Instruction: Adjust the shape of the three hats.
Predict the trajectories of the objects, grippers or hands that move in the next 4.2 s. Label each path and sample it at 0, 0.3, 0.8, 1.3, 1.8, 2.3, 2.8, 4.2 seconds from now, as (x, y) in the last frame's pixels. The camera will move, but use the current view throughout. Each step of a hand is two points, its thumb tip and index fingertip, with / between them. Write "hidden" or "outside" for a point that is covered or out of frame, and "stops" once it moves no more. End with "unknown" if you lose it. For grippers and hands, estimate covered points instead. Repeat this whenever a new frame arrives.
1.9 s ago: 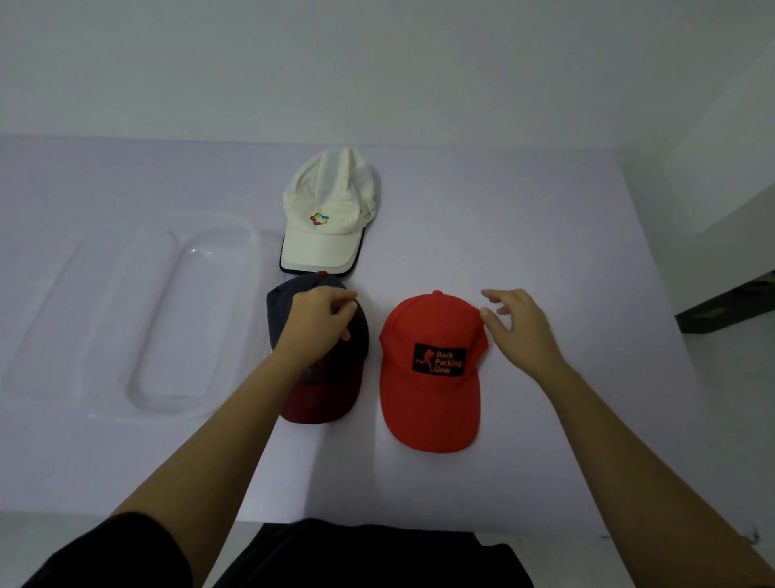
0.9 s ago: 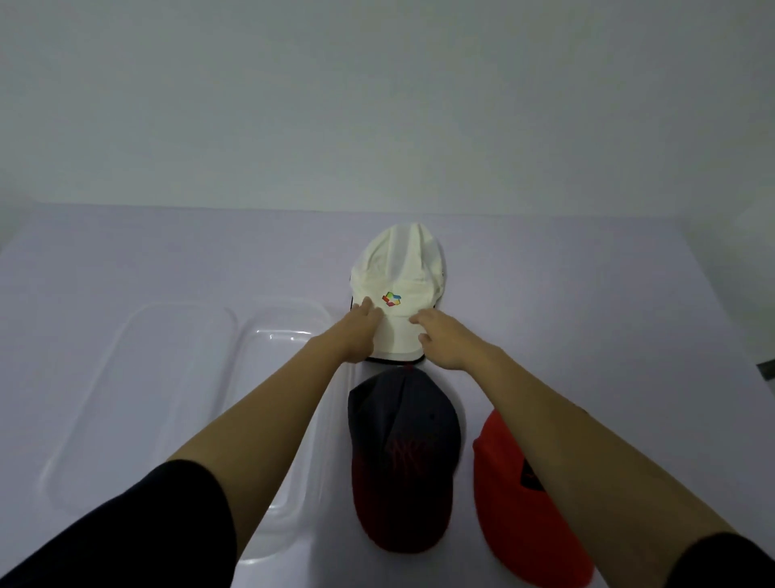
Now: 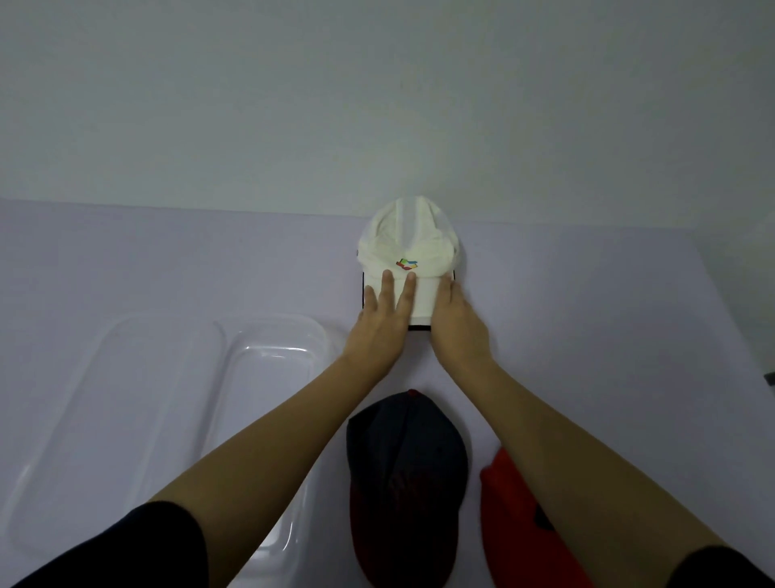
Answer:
white cap with colorful star logo: (408, 261) (404, 248) (419, 243) (430, 246) (431, 259) (431, 283) (441, 299) (445, 363)
left hand: (387, 324)/(405, 271) (388, 308)/(407, 258) (404, 319)/(413, 265) (412, 321)/(422, 265) (410, 326)/(414, 273) (452, 338)/(431, 282) (377, 270)/(383, 234) (458, 300)/(449, 306)
right hand: (436, 310)/(449, 269) (443, 296)/(452, 244) (457, 288)/(469, 234) (466, 279)/(462, 239) (477, 344)/(478, 270) (465, 360)/(472, 278) (480, 367)/(479, 316) (484, 296)/(483, 310)

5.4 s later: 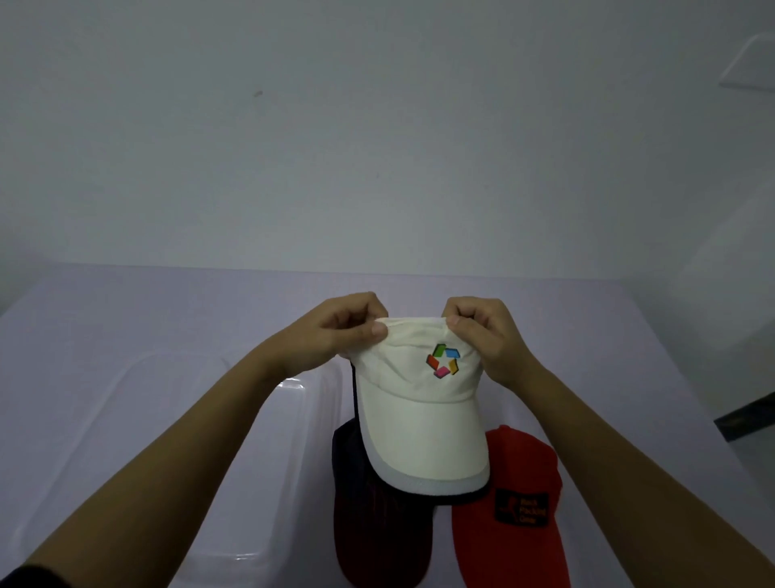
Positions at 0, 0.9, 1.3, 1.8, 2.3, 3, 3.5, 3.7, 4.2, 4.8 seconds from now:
white cap with colorful star logo: (421, 395) (403, 394) (402, 376) (416, 351) (407, 342) (392, 362) (393, 367) (393, 364) (389, 355) (404, 331)
left hand: (387, 326)/(382, 336) (369, 303)/(370, 331) (358, 296)/(368, 318) (358, 312)/(389, 320) (378, 332)/(393, 327) (332, 300)/(347, 301) (384, 303)/(384, 308) (400, 300)/(396, 303) (415, 252)/(391, 258) (380, 349)/(384, 353)
right hand: (445, 315)/(450, 338) (484, 309)/(439, 316) (441, 362)/(412, 343) (461, 335)/(428, 327) (440, 356)/(415, 334) (428, 379)/(405, 367) (424, 384)/(397, 369) (422, 378)/(394, 368) (416, 362)/(393, 354) (428, 348)/(420, 342)

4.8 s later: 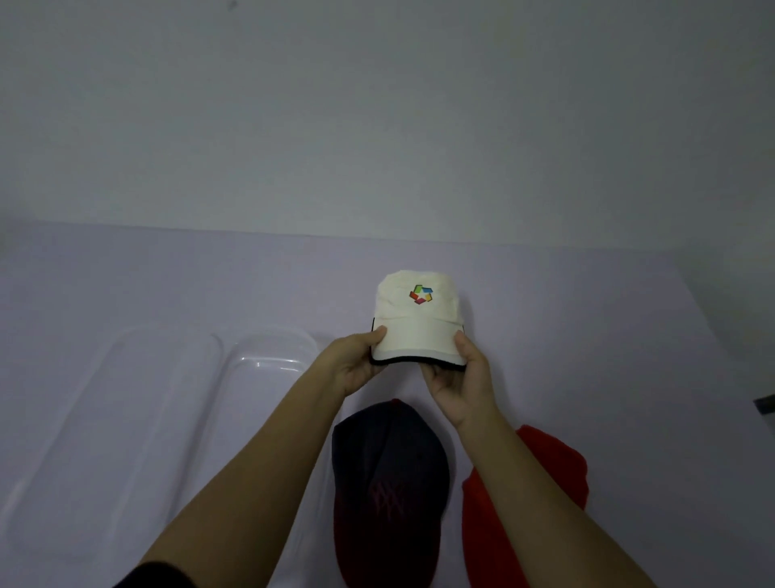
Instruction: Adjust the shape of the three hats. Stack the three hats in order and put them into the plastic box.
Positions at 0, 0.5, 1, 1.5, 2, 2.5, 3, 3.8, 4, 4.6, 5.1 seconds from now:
white cap with colorful star logo: (418, 316) (415, 346) stops
navy cap with maroon brim: (389, 497) (389, 497) (389, 497) (389, 497) (389, 500) (390, 501) (387, 494) (191, 485) (208, 490) (235, 493) (232, 485)
left hand: (389, 335)/(394, 337) (383, 355)/(385, 359) (388, 313)/(393, 298) (393, 312)/(389, 286) (366, 411)/(367, 431) (358, 412)/(366, 428) (329, 396)/(365, 416) (204, 411)/(224, 406) (233, 427)/(243, 425) (242, 426)/(242, 410) (382, 398)/(375, 362)
right hand: (445, 337)/(435, 327) (436, 366)/(454, 378) (446, 326)/(444, 301) (449, 328)/(451, 302) (416, 412)/(415, 411) (426, 417)/(415, 437) (438, 396)/(421, 387) (314, 433)/(336, 417) (273, 495)/(310, 457) (274, 501)/(303, 466) (420, 463)/(450, 425)

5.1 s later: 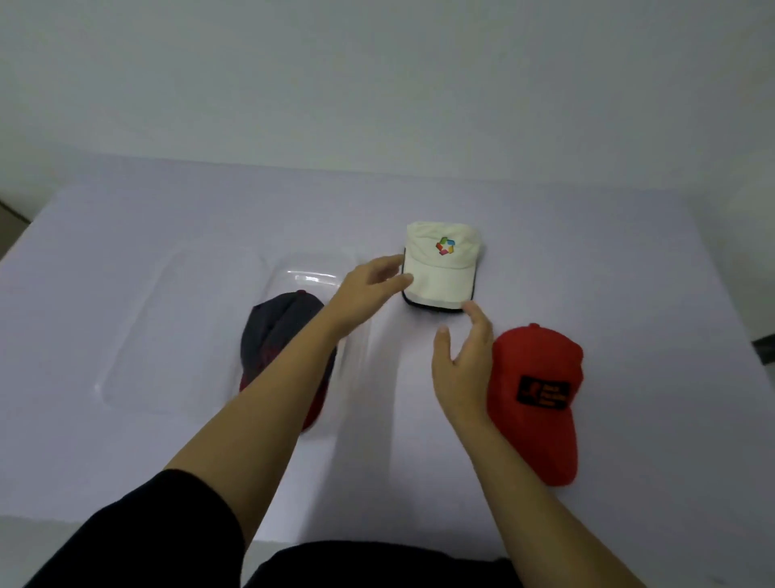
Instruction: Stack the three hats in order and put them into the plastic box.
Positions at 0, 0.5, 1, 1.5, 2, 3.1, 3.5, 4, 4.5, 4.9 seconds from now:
white cap with colorful star logo: (441, 263) (441, 263) (441, 263) (441, 263) (441, 263) (441, 263) (441, 263) (441, 263) (439, 266) (440, 283)
navy cap with maroon brim: (281, 346) (281, 346) (281, 346) (281, 346) (270, 363) (244, 345) (254, 344) (274, 284) stops
red cap with black patch: (536, 399) (529, 404) (541, 379) (343, 283) (219, 200) (282, 287) (293, 276) (309, 269) stops
left hand: (411, 277)/(404, 256) (542, 373)/(522, 346) (528, 343)/(539, 326) (318, 252)/(339, 237) (216, 183)/(242, 163) (270, 303)/(276, 303) (282, 268)/(289, 257) (329, 225)/(326, 207) (442, 243)/(414, 219) (440, 261)/(438, 242)
right hand: (442, 329)/(466, 303) (540, 369)/(544, 342) (539, 327)/(545, 308) (409, 269)/(414, 253) (258, 359)/(312, 279) (257, 359)/(291, 278) (266, 347)/(294, 277) (330, 302)/(373, 247) (447, 281)/(485, 241) (453, 305)/(471, 253)

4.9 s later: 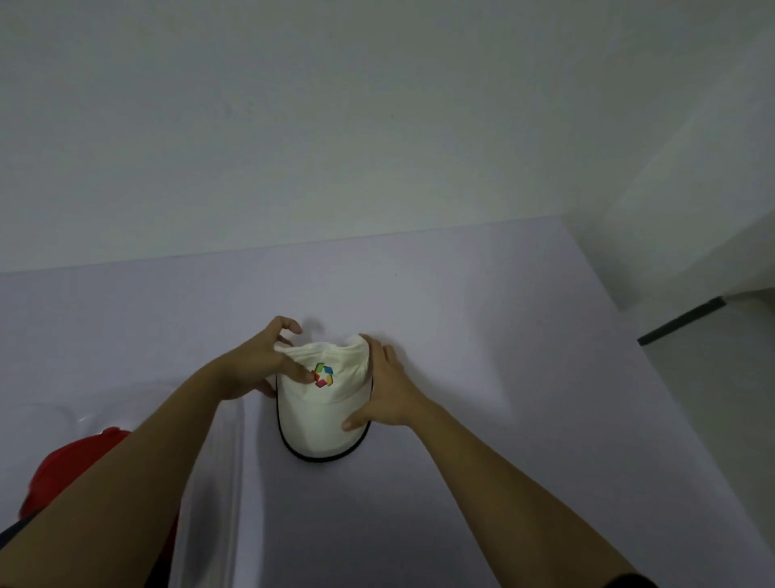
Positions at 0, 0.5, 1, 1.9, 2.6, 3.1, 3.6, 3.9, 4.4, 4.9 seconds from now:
white cap with colorful star logo: (323, 395) (284, 455) outside outside outside (37, 451) (49, 452) (15, 460) stops
navy cap with maroon brim: (12, 531) (12, 531) (12, 531) outside outside outside stops
red cap with black patch: (70, 469) (70, 469) (70, 469) (7, 520) outside (81, 484) (81, 484) (81, 484) (77, 475) (92, 467)
left hand: (311, 382)/(311, 346) (261, 425)/(283, 397) outside outside (24, 482)/(30, 482) (70, 451)/(71, 449) (62, 430)/(43, 439) (42, 427)/(61, 404) (11, 491)/(22, 451) outside/(15, 508)
right hand: (342, 428)/(357, 344) (319, 470)/(328, 419) outside/(95, 380) outside/(52, 461) outside (66, 554)/(86, 445) (140, 430)/(171, 403) (131, 432)/(147, 400) (71, 499)/(116, 445) (115, 482)/(133, 448)

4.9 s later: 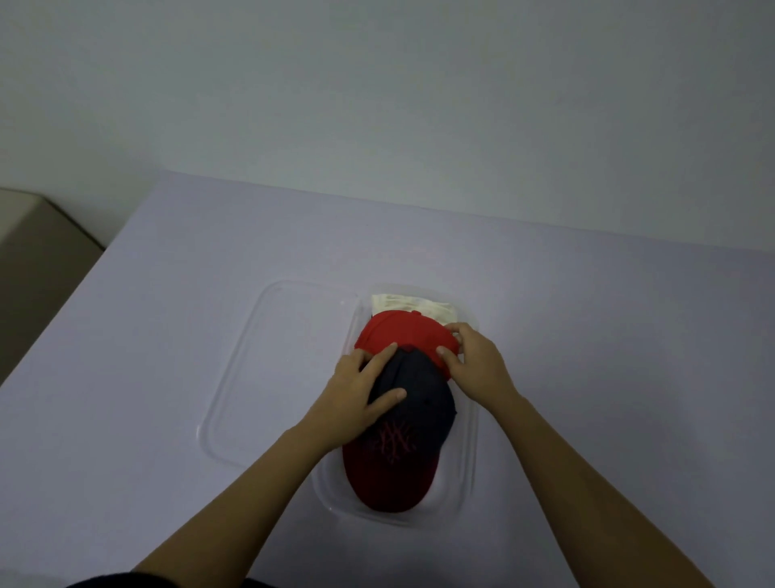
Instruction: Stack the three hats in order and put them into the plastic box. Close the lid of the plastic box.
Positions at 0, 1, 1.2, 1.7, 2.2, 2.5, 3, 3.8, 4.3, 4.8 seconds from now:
clear plastic lid: (281, 373) (285, 378) (267, 366) (346, 301) (398, 402) (399, 403) (403, 403) stops
left hand: (408, 389)/(394, 339) (263, 382)/(210, 380) (229, 361)/(206, 345) (284, 315)/(261, 252) (355, 359)/(334, 325) (355, 365)/(345, 333) (359, 367)/(348, 336) (359, 363)/(349, 332) (362, 376)/(352, 341) (351, 400)/(314, 361)
right hand: (437, 347)/(442, 330) (373, 426)/(407, 359) (371, 427)/(405, 361) (419, 308)/(459, 272) (445, 372)/(477, 357) (448, 373)/(480, 354) (452, 375)/(484, 347) (461, 367)/(477, 351) (461, 374)/(479, 356) (473, 405)/(499, 392)

